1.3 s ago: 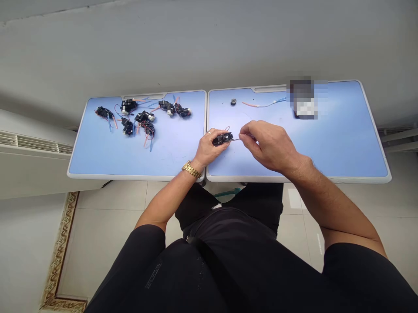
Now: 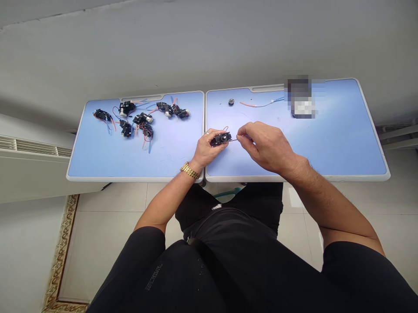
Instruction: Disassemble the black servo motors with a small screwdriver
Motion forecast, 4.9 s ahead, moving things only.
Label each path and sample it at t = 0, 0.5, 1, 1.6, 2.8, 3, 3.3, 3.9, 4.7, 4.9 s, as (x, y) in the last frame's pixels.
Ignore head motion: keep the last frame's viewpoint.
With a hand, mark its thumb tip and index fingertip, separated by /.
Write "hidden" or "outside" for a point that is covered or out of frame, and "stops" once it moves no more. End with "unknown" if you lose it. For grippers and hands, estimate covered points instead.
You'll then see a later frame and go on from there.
small screwdriver: (241, 139) (234, 138) (233, 136) (232, 135) (234, 133) stops
right hand: (241, 137)/(239, 141) (233, 138)/(233, 144) (236, 142)/(227, 152) (233, 139)/(227, 142) (233, 136)/(229, 136) (232, 135)/(232, 132) (232, 136)/(229, 133) (234, 135)/(231, 138) (236, 135)/(230, 135) (233, 136)/(230, 131)

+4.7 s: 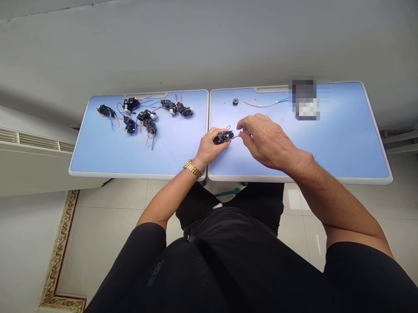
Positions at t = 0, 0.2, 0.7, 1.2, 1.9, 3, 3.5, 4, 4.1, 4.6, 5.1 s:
right hand: (242, 134)/(235, 134) (239, 135)/(235, 130) (239, 132)/(238, 131) (241, 134)/(237, 136) (243, 135)/(235, 132) (246, 133)/(239, 131) (241, 137)/(235, 138) (239, 136)/(235, 138) (239, 136)/(235, 138) (233, 137)/(233, 143) (232, 135)/(233, 139)

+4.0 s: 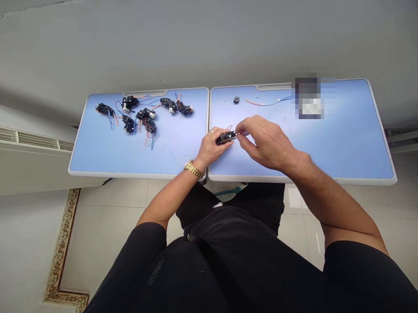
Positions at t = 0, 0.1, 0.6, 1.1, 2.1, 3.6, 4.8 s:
right hand: (240, 136)/(236, 138) (240, 136)/(236, 138) (234, 137)/(234, 143) (233, 135)/(234, 139) (235, 135)/(229, 136) (232, 131)/(235, 134) (231, 130)/(233, 132)

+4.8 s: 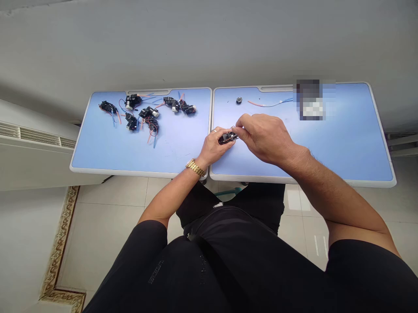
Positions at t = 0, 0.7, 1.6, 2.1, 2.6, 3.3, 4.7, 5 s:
small screwdriver: (240, 133) (239, 131) (243, 130) (243, 129) (245, 128) (241, 119) (241, 125) (238, 125)
right hand: (235, 130)/(236, 132) (238, 135)/(230, 131) (240, 129)/(237, 132) (239, 129)/(235, 133) (244, 126)/(238, 130) (244, 119)/(236, 122) (237, 126)/(239, 128) (235, 125)/(231, 125)

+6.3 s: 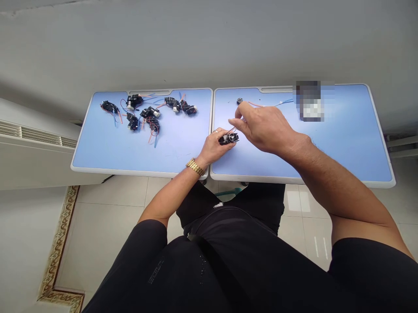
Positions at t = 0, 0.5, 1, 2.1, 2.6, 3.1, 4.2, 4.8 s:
small screwdriver: (240, 123) (239, 123) (238, 123) (241, 123) (239, 123) (238, 123) (242, 122) (247, 112)
right hand: (232, 122)/(233, 120) (234, 120)/(233, 123) (235, 123)/(229, 123) (233, 124)/(229, 118) (234, 121)/(232, 122) (237, 122)/(232, 123) (241, 124)/(232, 124) (250, 110)/(241, 109)

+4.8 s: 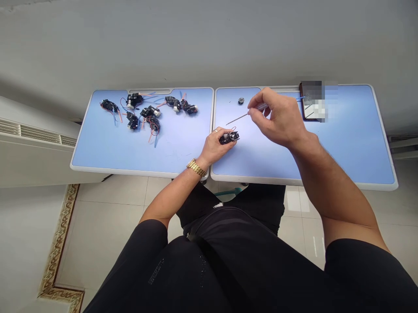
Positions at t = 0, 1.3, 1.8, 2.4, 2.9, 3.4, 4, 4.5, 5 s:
black servo motor with wires: (229, 137) (221, 108) (217, 111) (217, 113) (217, 112) (217, 111) (217, 111) (220, 113) (222, 117)
left hand: (233, 142)/(234, 134) (228, 113)/(224, 104) (224, 115)/(221, 107) (223, 117)/(222, 108) (224, 117)/(222, 107) (223, 116)/(222, 107) (223, 115)/(221, 107) (225, 118)/(225, 109) (226, 120)/(227, 113)
right hand: (252, 111)/(243, 109) (252, 114)/(249, 113) (251, 115)/(247, 115) (246, 119)/(243, 116) (238, 111)/(233, 114) (236, 111)/(232, 112) (235, 103)/(233, 106) (244, 109)/(240, 111) (233, 113)/(228, 115)

